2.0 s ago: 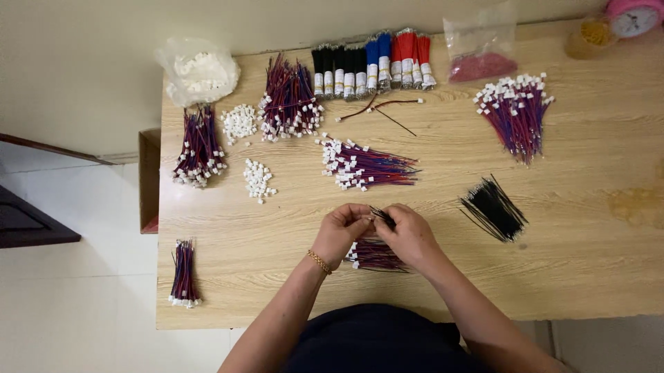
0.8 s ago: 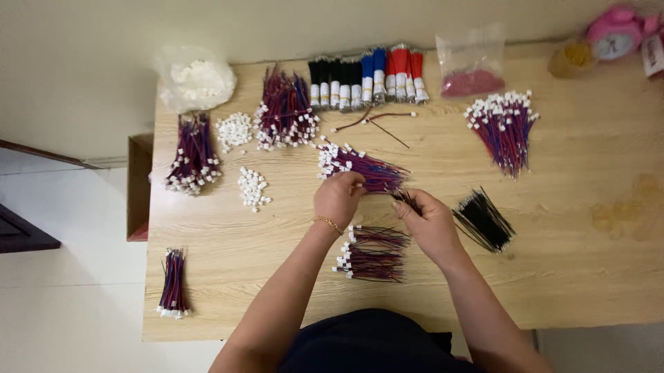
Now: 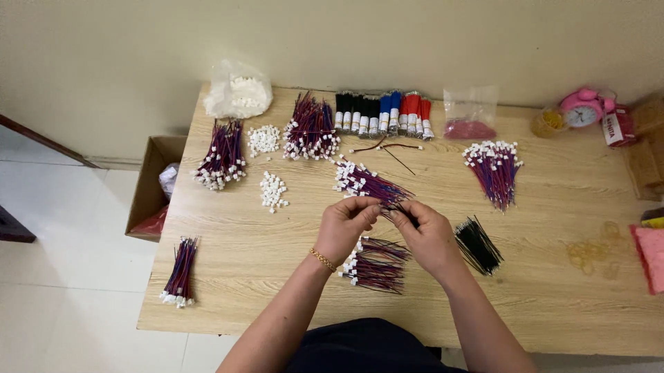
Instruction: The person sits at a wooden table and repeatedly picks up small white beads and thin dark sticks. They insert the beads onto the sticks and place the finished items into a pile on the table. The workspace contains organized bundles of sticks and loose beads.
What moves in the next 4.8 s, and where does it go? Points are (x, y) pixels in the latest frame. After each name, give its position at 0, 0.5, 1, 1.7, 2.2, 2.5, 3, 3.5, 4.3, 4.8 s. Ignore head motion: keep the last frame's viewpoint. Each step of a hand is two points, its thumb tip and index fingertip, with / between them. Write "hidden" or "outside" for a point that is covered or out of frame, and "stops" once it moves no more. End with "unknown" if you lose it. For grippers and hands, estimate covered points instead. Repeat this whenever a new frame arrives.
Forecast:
small bunch of black wires: (408, 217) (406, 215) (404, 217) (401, 221) (392, 225) (390, 226) (393, 222) (397, 217) (383, 228) (385, 231)
red-blue wire with white connector: (381, 210) (379, 213) (378, 213) (380, 215) (376, 221) (372, 235) hidden hidden hidden hidden
red-blue wire with white connector: hidden hidden hidden hidden hidden (385, 211) (381, 213) (372, 211) (364, 223) (365, 226)
left hand: (380, 209)/(379, 203) (375, 213)/(377, 209) (369, 210)/(373, 204) (373, 212)/(376, 207) (371, 221)/(374, 219) (357, 236)/(358, 233) (354, 221)/(353, 215) (358, 223)/(360, 209) (358, 225)/(360, 218) (356, 226)/(360, 220)
right hand: (394, 212)/(391, 210) (389, 214)/(388, 211) (390, 216)/(391, 216) (387, 219)/(392, 220) (380, 219)/(384, 222) (389, 232)/(391, 237) (367, 250)/(366, 245) (384, 215)/(380, 214) (370, 228)/(374, 222) (372, 232)/(375, 228)

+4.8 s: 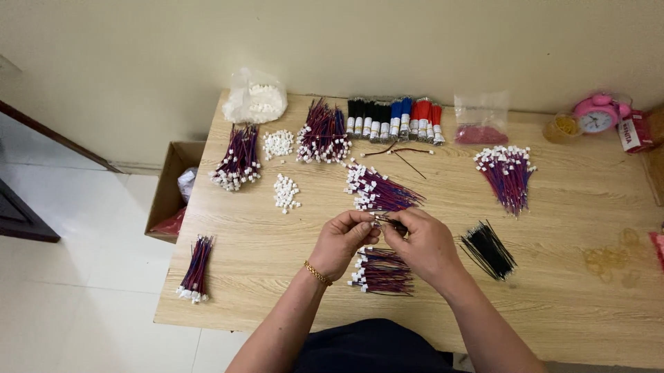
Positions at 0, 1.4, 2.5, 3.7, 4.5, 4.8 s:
small bunch of black wires: (397, 226) (429, 213) (408, 227) (427, 222) (421, 224) (416, 228)
red-blue wire with white connector: hidden (385, 211) (386, 225) hidden hidden hidden
left hand: (369, 223)/(373, 218) (375, 218)/(376, 214) (378, 228)/(384, 220) (378, 225)/(375, 217) (387, 219)/(391, 216) (384, 222)/(389, 212)
right hand: (384, 227)/(388, 223) (424, 213)/(420, 220) (392, 229)/(396, 225) (416, 220)/(414, 222) (408, 220)/(405, 217) (401, 231)/(399, 226)

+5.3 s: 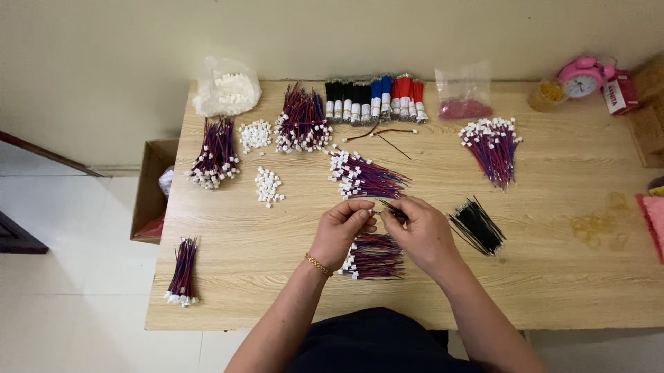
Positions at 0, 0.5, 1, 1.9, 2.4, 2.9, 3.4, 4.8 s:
small bunch of black wires: (397, 213) (394, 210) (389, 210) (413, 191) (402, 207) (403, 209) (399, 210) (394, 208)
red-blue wire with white connector: hidden hidden hidden (371, 186) (381, 203) (380, 210) (375, 213) (374, 213)
left hand: (366, 212)/(371, 204) (368, 213)/(372, 207) (361, 222)/(364, 218) (355, 182)/(356, 178) (380, 204)/(380, 198) (372, 207)/(376, 208) (369, 202)/(376, 204) (367, 203)/(375, 205)
right hand: (382, 213)/(388, 211) (381, 215)/(386, 214) (384, 214)/(383, 220) (399, 194)/(400, 195) (388, 206)/(385, 203) (387, 213)/(388, 210) stops

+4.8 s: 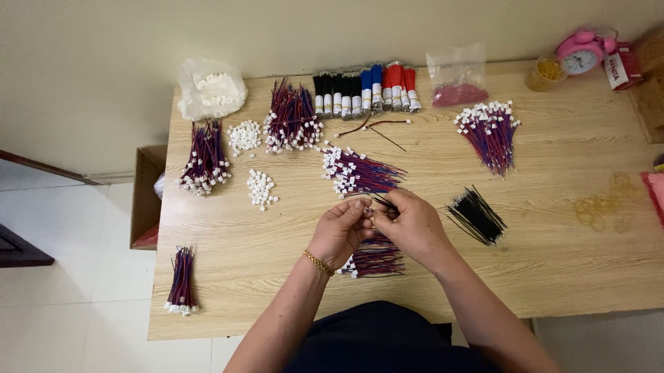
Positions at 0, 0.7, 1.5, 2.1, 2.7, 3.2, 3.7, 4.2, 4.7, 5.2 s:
small bunch of black wires: (388, 207) (388, 209) (385, 210) (386, 210) (374, 215) (412, 183) (404, 199) (396, 208) (384, 212) (385, 211)
red-blue wire with white connector: hidden hidden hidden hidden hidden hidden (365, 195) (365, 201) (363, 209) (367, 214)
left hand: (360, 202)/(369, 204) (357, 205)/(366, 206) (357, 208)/(364, 206) (359, 208)/(366, 205) (360, 213)/(363, 214) (346, 214)/(343, 212) (347, 202)/(342, 197) (347, 203)/(348, 198) (355, 212)/(358, 205) (359, 213)/(362, 206)
right hand: (376, 214)/(379, 210) (374, 214)/(381, 214) (377, 214)/(383, 211) (378, 212)/(384, 209) (365, 220)/(374, 215) (408, 189)/(401, 192) (387, 200)/(389, 198) (381, 207)/(380, 204) (372, 214)/(377, 210) (373, 214)/(379, 210)

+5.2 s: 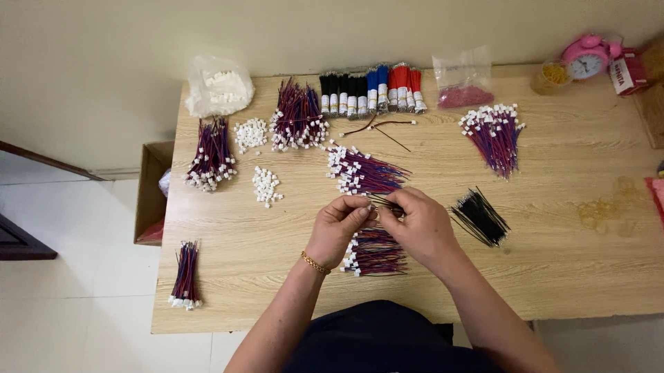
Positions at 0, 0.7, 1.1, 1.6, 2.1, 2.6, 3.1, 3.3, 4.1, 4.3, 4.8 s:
small bunch of black wires: (391, 207) (414, 189) (417, 198) (408, 202) (400, 207) (400, 206) (400, 205) (400, 203) (393, 205) (393, 205) (385, 210)
red-blue wire with white connector: hidden hidden (378, 193) (379, 192) (378, 202) (378, 200) (377, 201) (377, 200) (376, 201) (371, 201) (365, 207)
left hand: (365, 209)/(368, 203) (354, 217)/(355, 210) (365, 200)/(364, 194) (365, 195)/(368, 191) (374, 203)/(374, 198) (376, 201)/(376, 198) (373, 200)/(376, 199) (372, 200)/(376, 199) (371, 201)/(374, 205) (367, 201)/(371, 207) (359, 209)/(361, 212)
right hand: (379, 210)/(385, 207) (404, 191)/(403, 197) (407, 198)/(407, 201) (395, 202)/(395, 195) (385, 208)/(384, 201) (384, 204)/(384, 203) (385, 202)/(384, 201) (385, 200)/(384, 201) (380, 206)/(379, 209) (377, 205)/(377, 208) (369, 211)/(370, 211)

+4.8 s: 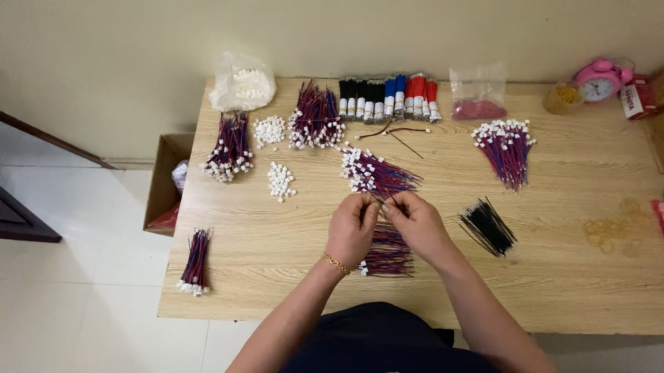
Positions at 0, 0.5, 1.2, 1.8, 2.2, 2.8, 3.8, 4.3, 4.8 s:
small bunch of black wires: (399, 207) (396, 203) (397, 208) (395, 208) (389, 210) (383, 201) (415, 191) (409, 194) (410, 196)
red-blue wire with white connector: (381, 203) (374, 201) (374, 205) (378, 205) (376, 211) (380, 226) hidden hidden hidden
red-blue wire with white connector: hidden hidden hidden hidden hidden hidden (382, 178) (386, 187) (387, 197)
left hand: (375, 205)/(376, 207) (365, 201)/(372, 198) (364, 199)/(372, 197) (369, 203)/(374, 202) (372, 211)/(376, 211) (373, 236)/(373, 231) (357, 176)/(356, 168) (376, 190)/(376, 182) (375, 200)/(381, 194)
right hand: (384, 207)/(385, 207) (381, 203)/(381, 203) (382, 211)/(382, 209) (383, 209)/(388, 211) (382, 210)/(386, 210) (387, 209)/(387, 208) (409, 194)/(407, 192) (396, 195)/(395, 194) (397, 200)/(397, 195)

